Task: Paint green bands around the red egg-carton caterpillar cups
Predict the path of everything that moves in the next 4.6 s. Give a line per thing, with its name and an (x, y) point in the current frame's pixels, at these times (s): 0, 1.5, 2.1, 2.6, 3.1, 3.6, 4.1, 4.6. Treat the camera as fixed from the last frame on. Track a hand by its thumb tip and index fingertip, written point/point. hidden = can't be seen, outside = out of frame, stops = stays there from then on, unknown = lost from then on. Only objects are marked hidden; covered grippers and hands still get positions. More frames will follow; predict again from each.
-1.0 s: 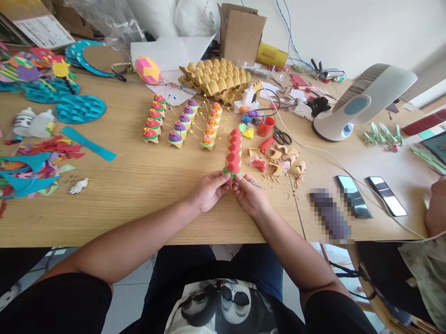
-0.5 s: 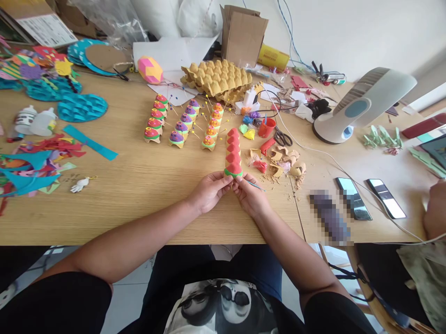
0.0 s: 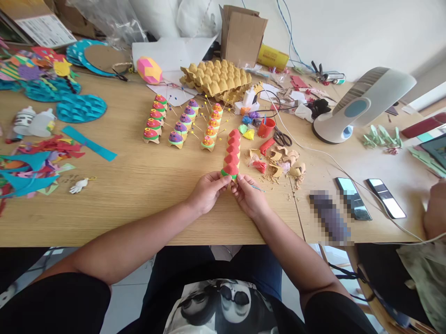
left hand: (232, 176)/(231, 182) (229, 172)/(232, 180) stops

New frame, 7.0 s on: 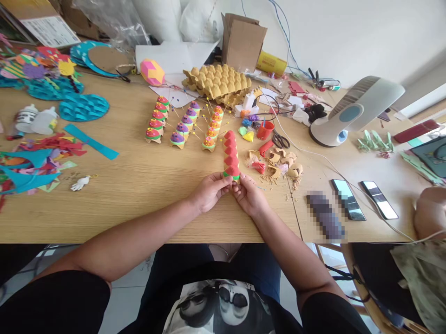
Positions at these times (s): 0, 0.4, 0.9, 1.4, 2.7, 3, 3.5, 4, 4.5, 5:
thin blue sculpting tool: hidden hidden hidden hidden (243, 195) (268, 185) (325, 179) (307, 187) (294, 192) (283, 196)
left hand: (234, 177)/(233, 181) (230, 172)/(230, 178) (226, 169)/(230, 175) (226, 168)/(229, 174) (225, 187)/(227, 173) (228, 187)/(228, 175) (228, 189)/(228, 178) stops
right hand: (238, 172)/(238, 178) (240, 170)/(240, 177) (240, 170)/(238, 176) (241, 170)/(240, 178) (232, 187)/(236, 192) (252, 170)/(249, 171) (330, 166)/(312, 173) (253, 167)/(258, 161) (258, 161)/(261, 157) (269, 187)/(275, 181)

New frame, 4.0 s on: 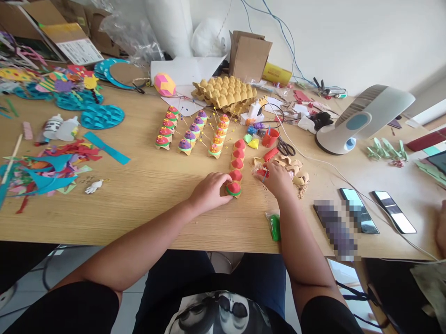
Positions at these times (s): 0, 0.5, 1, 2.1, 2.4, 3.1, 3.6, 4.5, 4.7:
thin blue sculpting tool: (313, 196) (299, 201) (289, 205) (273, 222) (264, 227) (270, 222) (278, 218) (290, 212) (270, 184)
small bag of red clay: (262, 173) (266, 168) hidden (251, 201) (248, 210) (247, 211) (267, 139) (268, 149) (268, 149)
small bag of green clay: (274, 226) (274, 226) (274, 226) (274, 226) (274, 226) (274, 226) (274, 226) (274, 203) (256, 177)
left hand: (231, 196)/(231, 184) (232, 196)/(232, 184) (232, 196)/(231, 185) (243, 200)/(243, 190) (243, 204)/(242, 205) (243, 203)/(242, 205) (236, 194)/(243, 182) (235, 191)/(242, 184) (234, 186)/(238, 179)
right hand: (257, 174)/(263, 168) (262, 169)/(266, 164) (274, 195)/(280, 189) (255, 199)/(251, 202) (247, 207)/(244, 208) (249, 204)/(245, 211) (272, 134)/(273, 138) (270, 201)/(282, 202) (253, 178)/(265, 176)

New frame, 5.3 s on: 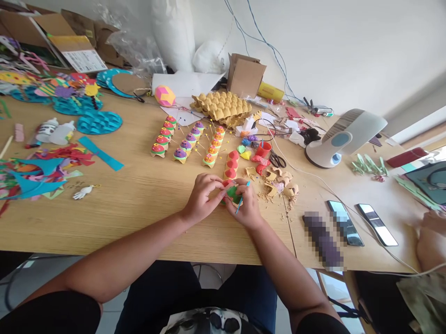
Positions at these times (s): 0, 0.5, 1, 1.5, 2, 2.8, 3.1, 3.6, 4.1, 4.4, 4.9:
thin blue sculpting tool: (242, 199) (238, 198) (240, 197) (247, 197) (246, 197) (247, 197) (248, 196) (249, 199) stops
small bag of green clay: (233, 193) (232, 197) (234, 193) (246, 187) (244, 192) (243, 186) (244, 182) (243, 181) (247, 184) (246, 184) (243, 184)
left hand: (225, 191)/(225, 191) (222, 191)/(223, 194) (221, 189)/(221, 189) (234, 192)/(240, 183) (232, 196)/(237, 194) (228, 185)/(230, 183) (230, 187)/(233, 180) (231, 189)/(234, 185) stops
right hand: (226, 197)/(234, 195) (221, 199)/(230, 197) (222, 199)/(233, 196) (235, 194)/(242, 192) (234, 197)/(241, 194) (233, 193)/(243, 193) (235, 192)/(244, 194) stops

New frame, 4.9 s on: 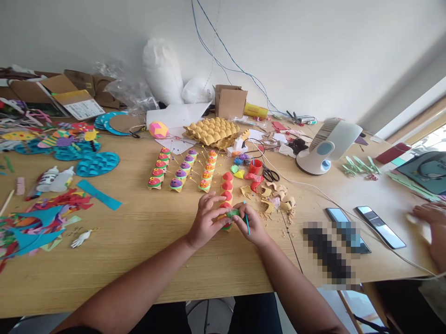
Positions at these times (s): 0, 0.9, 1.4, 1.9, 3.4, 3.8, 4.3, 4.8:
thin blue sculpting tool: (247, 223) (246, 222) (257, 214) (246, 220) (244, 222) stops
small bag of green clay: (233, 214) (235, 214) (244, 204) (235, 210) (229, 213) (232, 223) (231, 216) (231, 214)
small piece of green clay: hidden hidden (210, 196) (218, 204) hidden hidden hidden hidden
left hand: (228, 216)/(230, 212) (224, 213)/(226, 211) (209, 200)/(210, 196) (225, 214)/(222, 199) (225, 216)/(227, 206) (224, 217)/(231, 209) (225, 218)/(226, 207) (224, 216)/(225, 204)
right hand: (233, 216)/(241, 219) (231, 217)/(242, 219) (244, 205)/(252, 211) (233, 213)/(242, 216) stops

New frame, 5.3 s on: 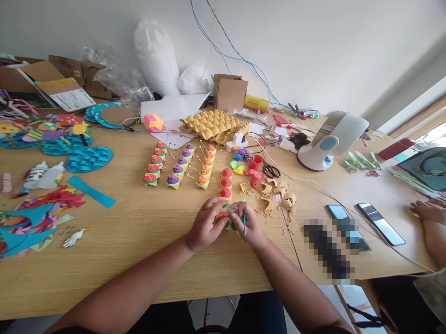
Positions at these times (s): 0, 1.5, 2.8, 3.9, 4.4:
small bag of green clay: (232, 215) (235, 217) (232, 220) (233, 228) (231, 228)
right hand: (231, 214)/(240, 218) (229, 218)/(229, 215) (234, 211)/(233, 213) (232, 213)/(234, 219) (230, 215)/(232, 219)

